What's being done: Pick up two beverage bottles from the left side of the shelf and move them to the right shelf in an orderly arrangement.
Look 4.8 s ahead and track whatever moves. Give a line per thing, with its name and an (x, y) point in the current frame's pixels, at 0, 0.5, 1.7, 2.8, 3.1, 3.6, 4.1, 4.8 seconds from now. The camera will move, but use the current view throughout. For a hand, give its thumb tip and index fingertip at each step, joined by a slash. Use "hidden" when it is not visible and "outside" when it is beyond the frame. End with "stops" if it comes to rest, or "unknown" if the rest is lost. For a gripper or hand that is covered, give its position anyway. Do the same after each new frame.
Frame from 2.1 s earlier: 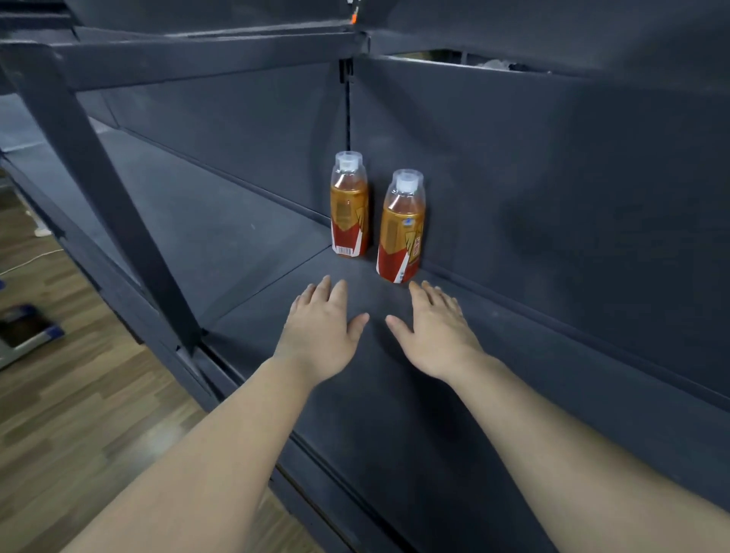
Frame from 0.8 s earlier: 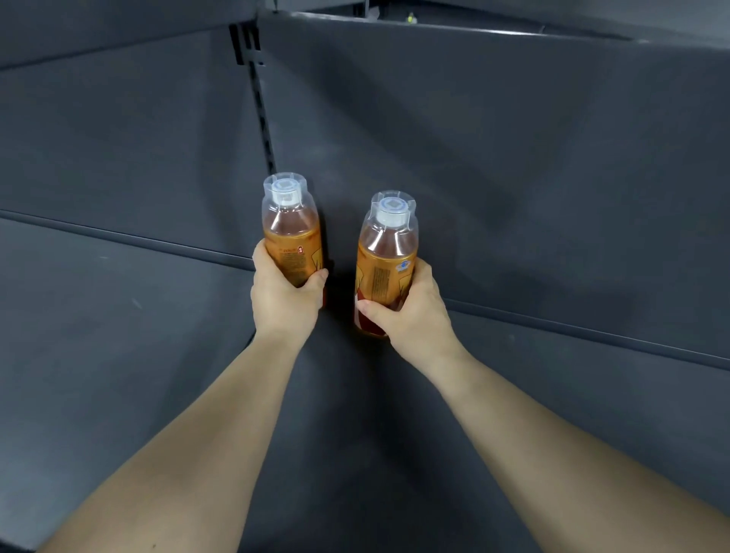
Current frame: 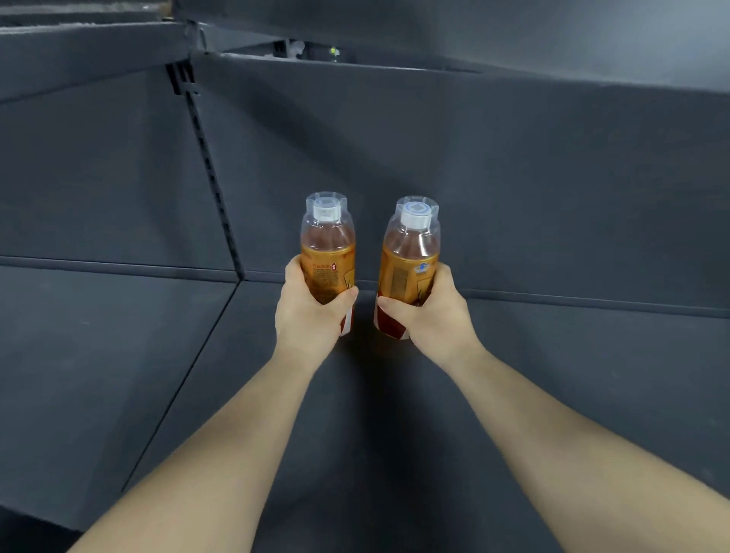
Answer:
orange drink bottle with clear cap: (328, 258) (555, 290) hidden hidden hidden outside outside outside
orange drink bottle with clear cap: (408, 266) (653, 325) hidden hidden hidden hidden outside outside
left hand: (355, 285)/(312, 252) (573, 325)/(524, 273) unknown
right hand: (379, 295)/(416, 260) (589, 344)/(640, 315) unknown

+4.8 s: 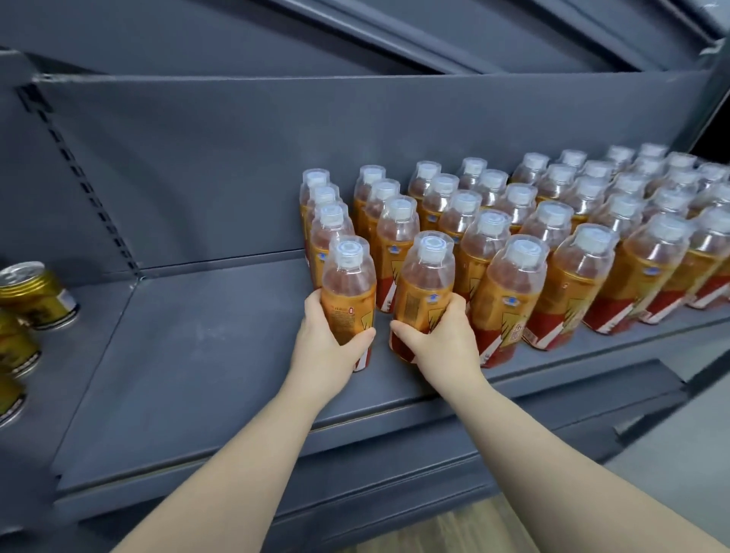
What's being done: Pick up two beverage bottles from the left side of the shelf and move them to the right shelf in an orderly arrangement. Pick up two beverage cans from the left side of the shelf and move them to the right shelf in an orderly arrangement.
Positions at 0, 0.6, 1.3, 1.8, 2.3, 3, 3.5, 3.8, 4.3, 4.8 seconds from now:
orange drink bottle with clear cap: (423, 294) (418, 292) (414, 284) (411, 279) (412, 277) (405, 299) stops
left hand: (372, 325)/(327, 285) (365, 332)/(323, 304) (362, 326)/(325, 299) (352, 321)/(325, 289) (352, 321)/(323, 289) (347, 328)/(299, 293) (319, 402)/(287, 346) (218, 521)/(190, 444) outside outside
right hand: (392, 319)/(433, 294) (389, 330)/(434, 296) (389, 325)/(428, 305) (387, 320)/(425, 301) (387, 320)/(423, 300) (392, 326)/(433, 288) (360, 380)/(396, 332) (249, 481)/(297, 405) outside outside

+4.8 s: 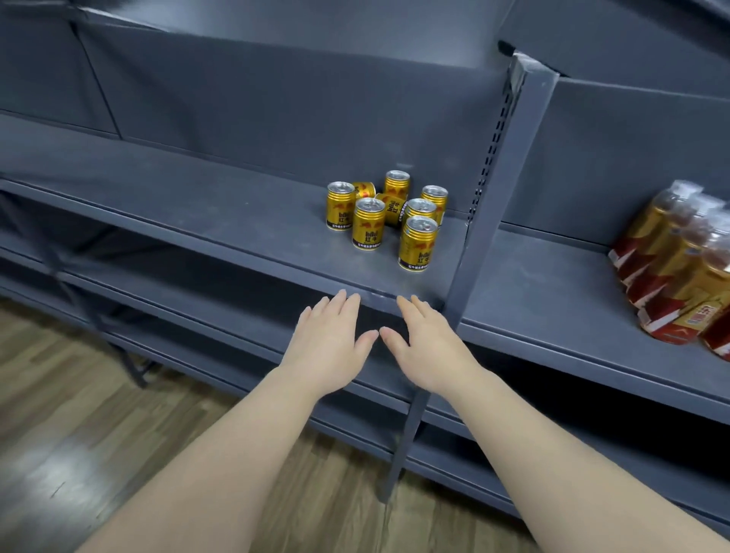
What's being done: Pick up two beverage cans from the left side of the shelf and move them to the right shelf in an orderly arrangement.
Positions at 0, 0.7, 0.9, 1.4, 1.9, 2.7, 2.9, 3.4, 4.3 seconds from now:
gold drink can: (368, 223) (368, 223) (368, 223) (371, 218) (373, 220) (348, 252) (348, 282) (456, 341) (549, 301)
gold drink can: (417, 243) (417, 243) (417, 243) (419, 244) (419, 243) (394, 277) (397, 309) (519, 376) (608, 336)
left hand: (375, 326)/(356, 289) (367, 252)/(354, 223) (367, 240)/(354, 208) (383, 226)/(358, 191) (383, 227)/(366, 198) (361, 261)/(339, 224) (364, 294)/(341, 253) (478, 363)/(453, 306) (571, 316)/(544, 268)
right hand: (382, 327)/(398, 291) (389, 250)/(425, 221) (396, 242)/(437, 218) (402, 241)/(451, 225) (402, 240)/(438, 230) (373, 275)/(411, 254) (376, 307)/(414, 284) (492, 371)/(539, 352) (586, 326)/(643, 315)

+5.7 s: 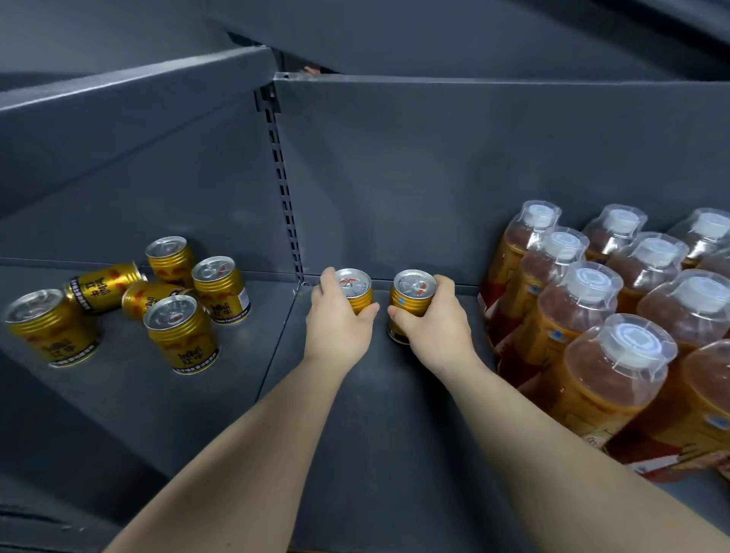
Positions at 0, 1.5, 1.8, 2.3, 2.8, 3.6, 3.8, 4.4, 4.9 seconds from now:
gold drink can: (352, 295) (354, 277) (349, 273) stops
gold drink can: (411, 302) (406, 280) (404, 278) stops
left hand: (373, 301)/(332, 267) (368, 291)/(336, 264) (357, 286)/(328, 254) (362, 285)/(327, 260) (355, 287)/(326, 261) (354, 288)/(325, 257) (353, 288)/(325, 257) (352, 293)/(325, 261) (358, 294)/(312, 269)
right hand: (390, 305)/(428, 276) (387, 287)/(427, 255) (387, 288)/(419, 258) (384, 287)/(419, 260) (375, 289)/(414, 263) (379, 289)/(418, 270) (377, 290)/(416, 271) (377, 291)/(418, 269) (384, 309)/(435, 277)

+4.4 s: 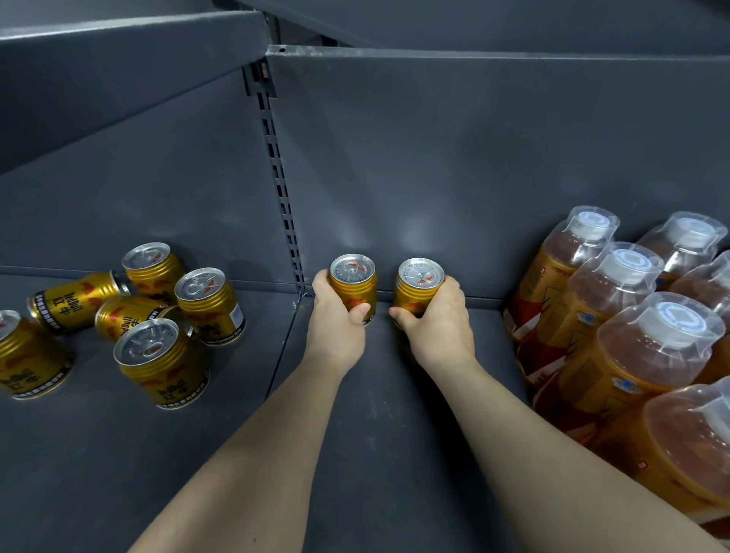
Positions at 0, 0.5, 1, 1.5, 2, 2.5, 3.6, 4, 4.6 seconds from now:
gold drink can: (30, 355) (30, 355) (30, 355) (30, 355) (30, 355) (30, 355) (30, 355) (28, 342) (60, 337)
left hand: (360, 308)/(329, 270) (368, 311)/(314, 281) (393, 413)/(350, 358) outside outside outside outside (6, 376)/outside (36, 357)/(7, 322)
right hand: (389, 306)/(436, 280) (398, 329)/(456, 291) (418, 431)/(456, 374) outside outside outside (55, 452)/(137, 382) (106, 385)/(194, 342) (124, 365)/(182, 339)

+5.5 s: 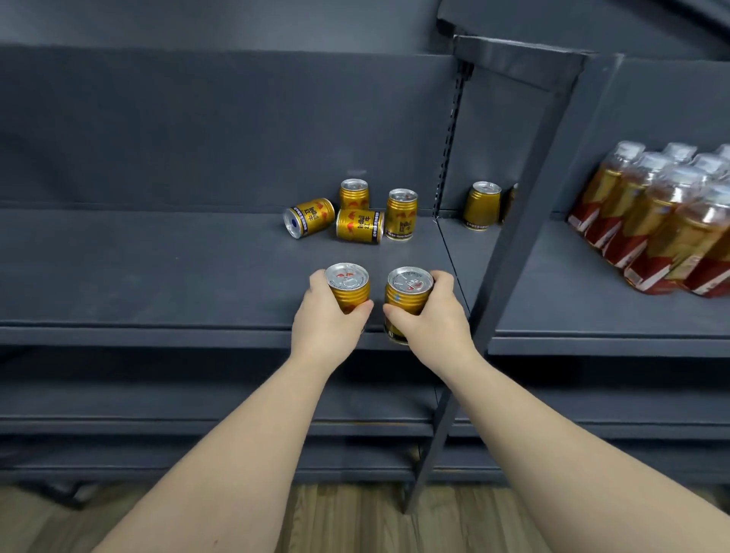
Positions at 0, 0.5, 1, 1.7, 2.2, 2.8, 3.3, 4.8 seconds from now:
gold drink can: (348, 291) (469, 357) (585, 336) (562, 263) (537, 242) (500, 226) (495, 223) (486, 219)
gold drink can: (407, 301) (544, 372) (658, 357) (634, 279) (600, 250) (558, 226) (542, 221) (531, 218)
left hand: (368, 298)/(325, 268) (501, 375)/(453, 327) (620, 355)/(568, 303) (588, 272)/(547, 236) (562, 251)/(524, 223) (519, 235)/(488, 211) (508, 231)/(479, 205) (498, 232)/(469, 206)
right hand: (386, 303)/(422, 272) (519, 375)/(559, 338) (627, 354)/(679, 337) (612, 277)/(655, 255) (586, 250)/(611, 228) (545, 227)/(567, 205) (527, 225)/(550, 203) (516, 224)/(544, 203)

